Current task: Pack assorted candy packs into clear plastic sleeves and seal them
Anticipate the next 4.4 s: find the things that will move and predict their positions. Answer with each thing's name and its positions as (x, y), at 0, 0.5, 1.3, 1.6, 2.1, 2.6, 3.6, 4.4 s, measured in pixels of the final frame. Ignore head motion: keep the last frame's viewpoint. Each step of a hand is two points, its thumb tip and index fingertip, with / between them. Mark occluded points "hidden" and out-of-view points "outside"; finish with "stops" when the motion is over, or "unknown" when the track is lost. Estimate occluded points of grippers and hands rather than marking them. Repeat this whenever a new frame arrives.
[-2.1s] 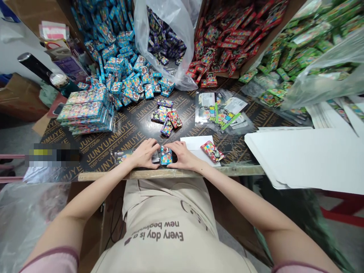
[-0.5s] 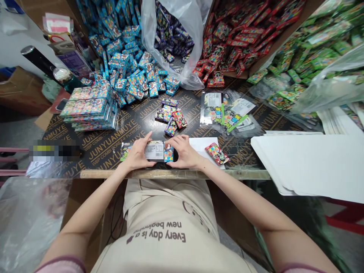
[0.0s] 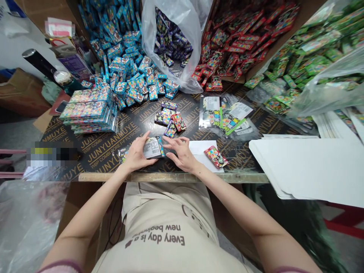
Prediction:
clear printed plastic sleeve: (143, 150) (141, 156) (135, 159) (136, 158) (143, 155) (150, 150) (145, 156) (150, 152)
purple candy pack: (170, 130) (171, 130) (169, 148) (168, 151) (167, 154) hidden hidden hidden
red candy pack: (179, 123) (179, 123) (179, 123) (179, 123) (179, 123) (179, 123) (172, 155) (180, 150)
left hand: (156, 158)/(150, 130) (153, 164)/(163, 153) (170, 145)/(164, 135) (168, 152)/(158, 133) (153, 164)/(151, 134) (160, 161)/(155, 130) (174, 158)/(166, 158) (158, 161)/(156, 133)
right hand: (165, 153)/(161, 138) (170, 137)/(170, 118) (167, 164)/(175, 128) (170, 162)/(168, 139) (167, 164)/(166, 143) (171, 135)/(173, 118) (174, 141)/(175, 133) (176, 160)/(178, 138)

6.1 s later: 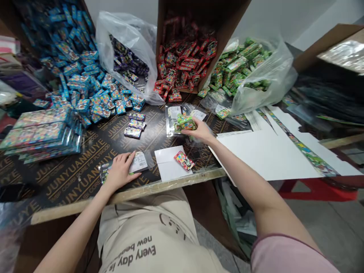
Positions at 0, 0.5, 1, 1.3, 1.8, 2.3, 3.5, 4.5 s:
clear printed plastic sleeve: (127, 166) (118, 173) (114, 174) (119, 170) (127, 167) (118, 156) (130, 171) (135, 170)
green candy pack: (185, 123) (146, 152) (136, 172) (125, 173) (154, 156) (125, 145) (128, 152) hidden
left hand: (139, 172)/(136, 153) (135, 165)/(137, 158) (136, 176)/(133, 175) (128, 169)/(125, 158) (136, 177)/(131, 150) (130, 169)/(109, 144) (123, 156)/(121, 153) (128, 153)/(134, 151)
right hand: (181, 130)/(183, 121) (147, 141)/(145, 149) (138, 185)/(130, 159) (138, 192)/(133, 176) (155, 163)/(152, 147) (140, 156)/(152, 127) (133, 150)/(135, 147) (175, 147)/(176, 146)

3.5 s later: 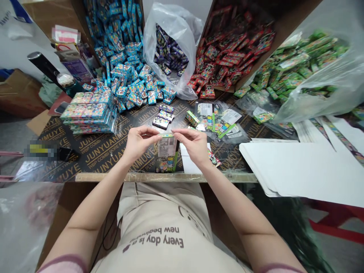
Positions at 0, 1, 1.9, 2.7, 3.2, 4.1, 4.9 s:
clear printed plastic sleeve: (167, 152) (168, 154) (159, 145) stops
red candy pack: (214, 159) (209, 158) (231, 152) (239, 151) stops
small white paper slips: (192, 161) (192, 161) (202, 159) (209, 161) (204, 166) (203, 167) (214, 164)
left hand: (163, 137)/(160, 135) (165, 137)/(170, 136) (189, 156)/(188, 152) (198, 158)/(196, 156) (194, 157)/(190, 159) (191, 156)/(187, 159) (194, 152)/(190, 155)
right hand: (173, 134)/(173, 132) (203, 144)/(204, 143) (218, 149)/(217, 144) (213, 156)/(211, 148) (209, 159)/(211, 159) (203, 155)/(200, 141) (212, 150)/(216, 136)

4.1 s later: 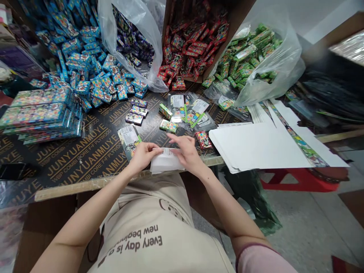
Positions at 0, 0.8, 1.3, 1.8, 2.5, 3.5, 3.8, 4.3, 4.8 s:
clear printed plastic sleeve: (131, 142) (131, 142) (131, 142) (131, 142) (138, 148) (140, 151) (140, 152) (142, 150) (134, 123)
red candy pack: (204, 140) (204, 140) (203, 140) (185, 142) (180, 144) stops
small white paper slips: (167, 161) (170, 159) (177, 150) (169, 151) stops
left hand: (164, 150)/(161, 153) (166, 145)/(164, 148) (168, 139)/(168, 141) (157, 132)/(155, 131) (130, 128)/(128, 126) (133, 137)/(137, 137) (140, 136)/(136, 137) (141, 138)/(141, 132) (114, 138)/(110, 134)
right hand: (174, 147)/(169, 134) (181, 141)/(182, 127) (203, 145)/(212, 126) (181, 147)/(194, 128) (153, 116)/(162, 89) (131, 127)/(130, 98) (134, 130)/(128, 102) (136, 130)/(135, 98) (158, 122)/(173, 106)

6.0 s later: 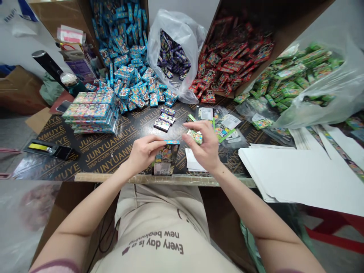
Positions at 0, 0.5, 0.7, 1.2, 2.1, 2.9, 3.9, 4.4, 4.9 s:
clear printed plastic sleeve: (166, 158) (162, 159) (160, 159) (157, 155) (94, 140) (92, 139) (87, 140) (95, 137) (96, 136)
clear printed plastic sleeve: hidden (221, 126) (221, 126) (221, 126) (225, 125) (221, 103) (134, 157) (136, 145) (137, 145)
left hand: (163, 146)/(169, 146) (161, 145)/(162, 146) (167, 146)/(162, 145) (166, 148)/(161, 137) (106, 148)/(99, 138) (149, 151)/(139, 128) (97, 137)/(87, 138) (73, 137)/(82, 131) (94, 132)/(86, 131)
right hand: (183, 135)/(182, 127) (162, 138)/(164, 142) (162, 137)/(165, 141) (168, 133)/(172, 126) (212, 130)/(217, 128) (218, 113)/(223, 106) (153, 147)/(156, 146) (154, 145)/(156, 146) (156, 143)/(157, 145)

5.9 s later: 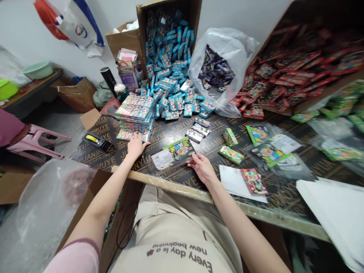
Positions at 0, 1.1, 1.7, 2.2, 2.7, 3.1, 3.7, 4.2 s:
clear printed plastic sleeve: (133, 135) (144, 136) stops
clear printed plastic sleeve: (173, 153) (210, 166) (198, 174) (196, 164) (208, 156) (213, 168) (218, 174) (214, 172)
left hand: (150, 142)/(141, 134) (211, 180)/(217, 165) (203, 158)/(199, 164) (193, 148)/(193, 153) (202, 162)/(201, 154) (205, 165)/(204, 158) (206, 152)/(206, 155) (211, 155)/(212, 154)
right hand: (193, 155)/(192, 156) (206, 171)/(209, 166) (211, 158)/(207, 151) (201, 173)/(198, 168) (208, 167)/(208, 160) (218, 153)/(220, 152) (258, 151)/(228, 153) (230, 154)/(227, 151)

